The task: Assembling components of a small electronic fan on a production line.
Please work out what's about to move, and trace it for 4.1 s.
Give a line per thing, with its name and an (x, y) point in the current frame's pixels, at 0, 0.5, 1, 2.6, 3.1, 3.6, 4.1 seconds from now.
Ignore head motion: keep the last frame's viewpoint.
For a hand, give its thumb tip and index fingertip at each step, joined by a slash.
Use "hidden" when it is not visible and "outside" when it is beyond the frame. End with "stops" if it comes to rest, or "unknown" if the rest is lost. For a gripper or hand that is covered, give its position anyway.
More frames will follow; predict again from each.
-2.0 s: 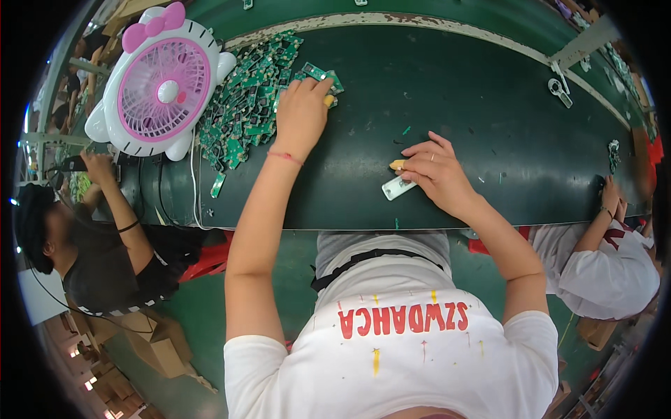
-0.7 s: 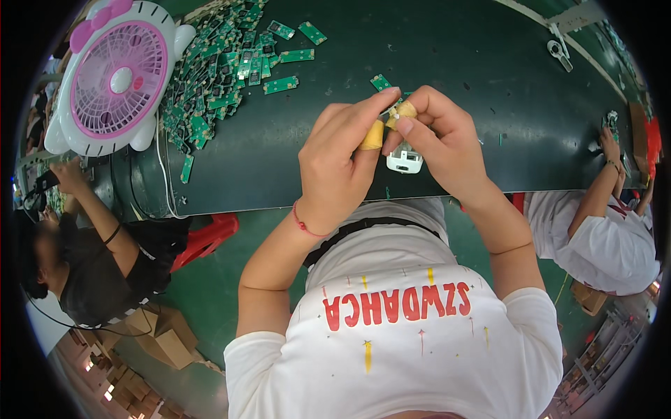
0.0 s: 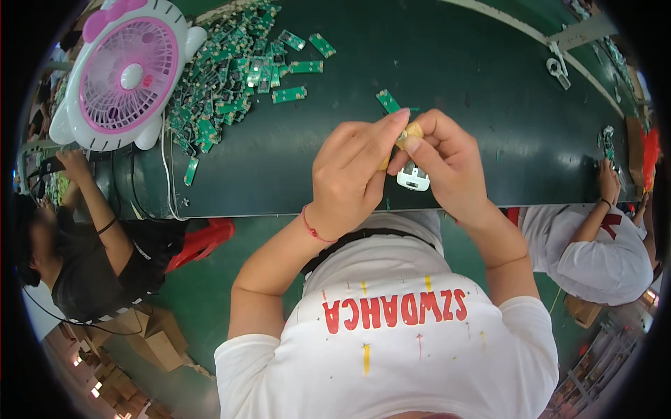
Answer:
white plastic mini fan housing: (413, 177) (391, 245) (360, 228) (359, 119) (417, 108) (433, 6) outside
small green circuit board: (402, 138) (367, 168) (340, 171) (369, 145) (423, 130) (433, 13) outside
left hand: (377, 151)/(406, 116) (384, 162)/(381, 108) (382, 156)/(400, 147) (363, 112)/(351, 64) (412, 130)/(398, 79) (360, 112)/(379, 98) (363, 111)/(380, 96)
right hand: (404, 143)/(398, 141) (397, 168)/(400, 159) (402, 171)/(391, 165) (379, 137)/(386, 106) (423, 120)/(411, 124) (434, 24)/(442, 37) outside

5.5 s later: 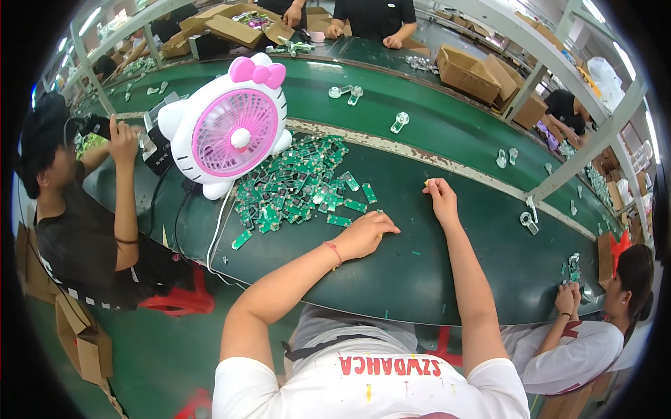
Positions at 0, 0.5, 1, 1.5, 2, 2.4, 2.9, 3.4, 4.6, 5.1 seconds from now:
white plastic mini fan housing: hidden hidden (555, 165) (555, 165) (555, 165) (555, 165) (555, 165) (555, 165) (555, 165) (511, 152)
right hand: (431, 181)/(428, 184) (421, 180)/(421, 182) (419, 183)/(420, 185) (420, 183)/(421, 184) (419, 184)/(420, 185) (418, 186)/(419, 187) (418, 186)/(420, 187) (420, 186)/(421, 186) (510, 162)/(520, 160) (488, 168)/(488, 165)

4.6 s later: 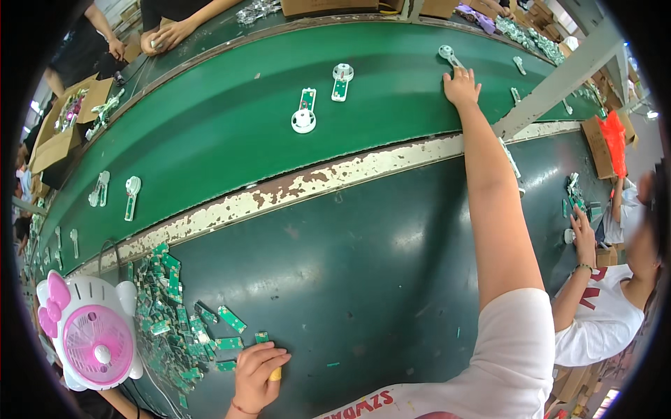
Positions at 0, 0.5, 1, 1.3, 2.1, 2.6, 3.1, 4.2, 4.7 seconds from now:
white plastic mini fan housing: (450, 57) (390, 103) (365, 92) (373, 88) (327, 339) (320, 343) (313, 352) (346, 392) (338, 410)
small green circuit board: (262, 337) (262, 337) (262, 337) (262, 337) (262, 337) (262, 337) (262, 337) (300, 407) outside
left hand: (278, 366)/(287, 358) (279, 355)/(291, 348) (288, 355)/(297, 348) (294, 356)/(301, 351) (312, 365)/(313, 350) (310, 366)/(309, 352) (303, 369)/(309, 353) (306, 406)/(308, 399) (309, 418)/outside
right hand: (445, 78)/(457, 68) (412, 122)/(410, 116) (356, 106)/(370, 93) (356, 110)/(368, 97) (344, 359)/(328, 356) (342, 360)/(327, 355) (329, 366)/(327, 363) (331, 407)/(321, 401) outside

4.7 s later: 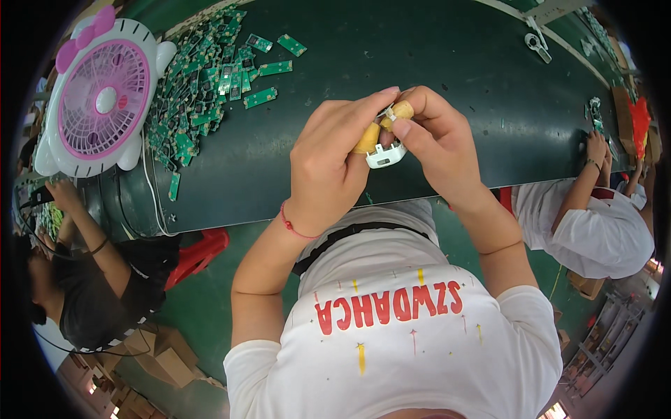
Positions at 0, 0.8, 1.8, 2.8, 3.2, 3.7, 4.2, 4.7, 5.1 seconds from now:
white plastic mini fan housing: (386, 155) (419, 168) (413, 167) (357, 151) (358, 136) (356, 121) (351, 109) (342, 103) (342, 104)
small green circuit board: (385, 112) (383, 128) (378, 126) (348, 124) (374, 94) (377, 133) (365, 129) (351, 130) (348, 129)
left hand: (358, 133)/(392, 94) (367, 135)/(394, 103) (359, 135)/(389, 100) (346, 113)/(380, 107) (359, 126)/(353, 86) (357, 122)/(344, 68) (348, 106)/(329, 55) (339, 98)/(323, 53) (340, 98)/(329, 54)
right hand: (392, 126)/(389, 128) (400, 119)/(379, 146) (398, 124)/(381, 145) (364, 151)/(368, 146) (393, 108)/(376, 95) (382, 125)/(375, 102) (371, 122)/(370, 96) (361, 129)/(364, 100) (359, 128)/(359, 101)

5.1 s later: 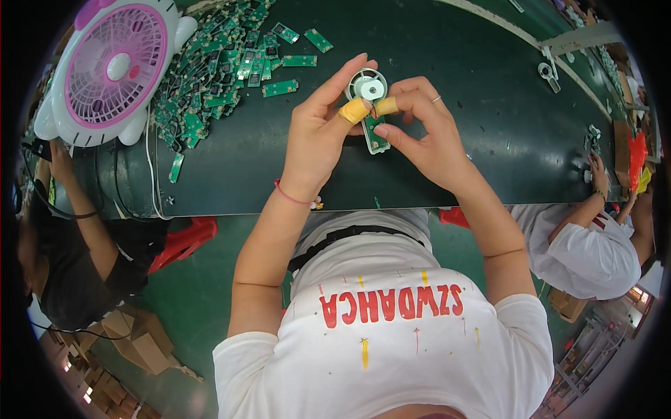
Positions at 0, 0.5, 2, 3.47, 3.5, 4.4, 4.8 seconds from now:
white plastic mini fan housing: (371, 108) (354, 97) outside stops
small green circuit board: (375, 133) (365, 135) outside stops
left hand: (369, 101)/(363, 56) (376, 93)/(353, 44) (415, 91)/(427, 81) (410, 93)/(425, 86) (409, 93)/(424, 86) (415, 94)/(427, 87) (419, 99)/(430, 91)
right hand: (380, 133)/(386, 107) (367, 119)/(358, 123) outside (442, 10)/(450, 2) (441, 10)/(449, 2) (446, 9)/outside (451, 12)/(458, 1)

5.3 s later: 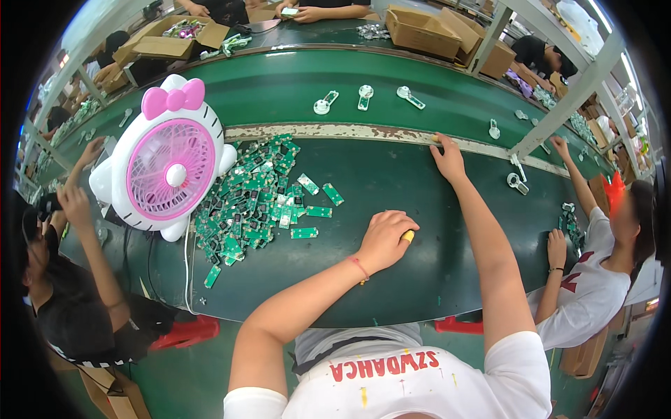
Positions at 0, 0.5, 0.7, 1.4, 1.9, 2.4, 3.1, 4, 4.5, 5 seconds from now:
white plastic mini fan housing: (521, 115) (521, 115) (521, 115) (521, 115) (521, 115) (521, 115) (475, 89) (378, 266) (389, 277) (392, 286)
small green circuit board: (332, 194) (332, 194) (332, 194) (332, 194) (332, 194) (332, 194) (332, 194) (333, 197) (387, 258) (392, 262)
left hand: (406, 237)/(414, 229) (406, 237)/(414, 229) (405, 238)/(414, 230) (403, 236)/(412, 231) (400, 240)/(410, 232) (391, 254)/(402, 244) (394, 252)/(407, 244) (326, 194)/(343, 187) (377, 264)/(393, 250) (376, 271)/(401, 253)
right hand: (431, 146)/(436, 134) (431, 146)/(436, 133) (432, 147)/(437, 135) (429, 147)/(435, 135) (464, 126)/(470, 121) (473, 115)/(495, 114) (479, 118)/(485, 113) (388, 265)/(386, 259) (398, 263)/(394, 264) (395, 268)/(392, 272)

